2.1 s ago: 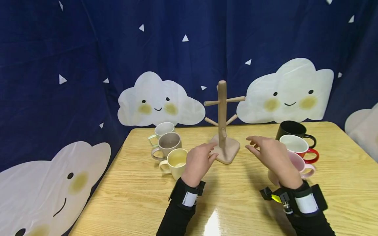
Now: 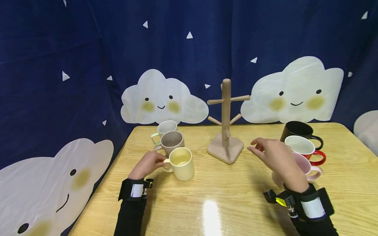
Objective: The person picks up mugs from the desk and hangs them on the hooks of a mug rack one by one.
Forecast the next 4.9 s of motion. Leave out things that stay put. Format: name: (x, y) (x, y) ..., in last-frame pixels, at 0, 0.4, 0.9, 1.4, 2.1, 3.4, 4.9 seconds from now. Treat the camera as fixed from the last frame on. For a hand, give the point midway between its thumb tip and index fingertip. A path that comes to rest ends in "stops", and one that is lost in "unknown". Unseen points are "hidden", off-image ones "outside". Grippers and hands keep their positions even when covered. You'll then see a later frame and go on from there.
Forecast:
pale yellow mug: (182, 164) (183, 164) (186, 163) (189, 163) (198, 161) (220, 159) (239, 166)
left hand: (169, 164) (170, 165) (172, 163) (176, 162) (185, 155) (205, 154) (222, 157)

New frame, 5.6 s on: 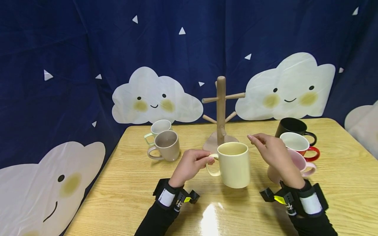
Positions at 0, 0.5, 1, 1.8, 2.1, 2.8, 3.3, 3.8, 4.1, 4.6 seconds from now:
pale yellow mug: (234, 165) (234, 164) (231, 163) (227, 161) (228, 160) (239, 149) (238, 148) (235, 149) (235, 148) (231, 148)
left hand: (216, 158) (214, 159) (213, 159) (211, 155) (204, 146) (198, 144) (199, 145) stops
right hand: (251, 136) (242, 136) (226, 148) (220, 149) (223, 147) (237, 135) (241, 136) (239, 137) (239, 137) (236, 137)

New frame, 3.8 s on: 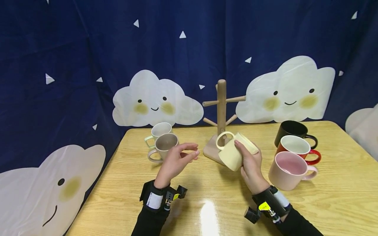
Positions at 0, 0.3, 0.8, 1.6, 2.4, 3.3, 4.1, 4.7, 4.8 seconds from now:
pale yellow mug: (236, 152) (236, 151) (232, 151) (226, 149) stops
left hand: (200, 149) (200, 150) (201, 151) (203, 151) (203, 152) (201, 151) (196, 150) (197, 158) (197, 158)
right hand: (240, 140) (240, 140) (237, 139) (233, 143) (243, 142) (286, 120) (275, 130) (256, 153) (255, 153)

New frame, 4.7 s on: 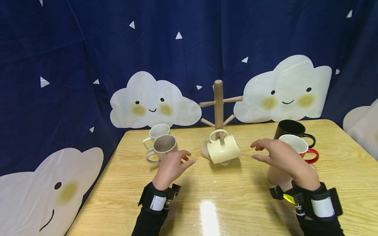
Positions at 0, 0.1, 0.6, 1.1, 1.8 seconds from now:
right hand: (253, 153) (253, 153) (252, 150) (234, 86) (217, 88)

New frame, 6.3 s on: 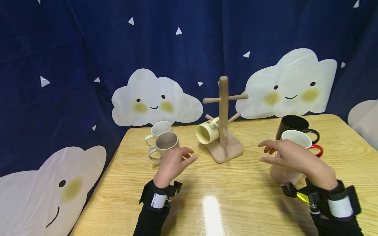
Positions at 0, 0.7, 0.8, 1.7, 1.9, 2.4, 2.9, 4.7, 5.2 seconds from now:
gray-brown mug: (167, 143) (167, 143) (167, 143) (167, 143) (167, 143) (167, 148) (170, 151) (205, 154) (220, 153)
left hand: (197, 155) (196, 155) (192, 153) (153, 149) (155, 151) (157, 153) (161, 150) (188, 150) (203, 149)
right hand: (261, 154) (259, 155) (259, 155) (257, 156) stops

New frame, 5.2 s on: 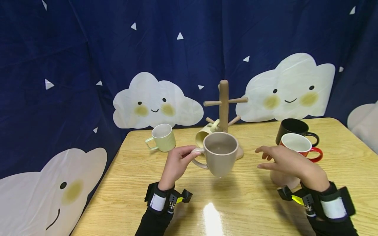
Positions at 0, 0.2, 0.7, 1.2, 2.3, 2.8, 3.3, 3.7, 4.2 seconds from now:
gray-brown mug: (220, 154) (225, 157) (232, 168) (232, 169) (231, 167) (234, 165) (249, 149) (245, 149) (244, 150)
left hand: (203, 151) (207, 153) (212, 160) (212, 160) (212, 161) (204, 157) (192, 155) stops
right hand: (257, 160) (257, 160) (259, 152) (244, 145) (230, 156) (232, 154) (250, 138) (246, 140) (245, 141)

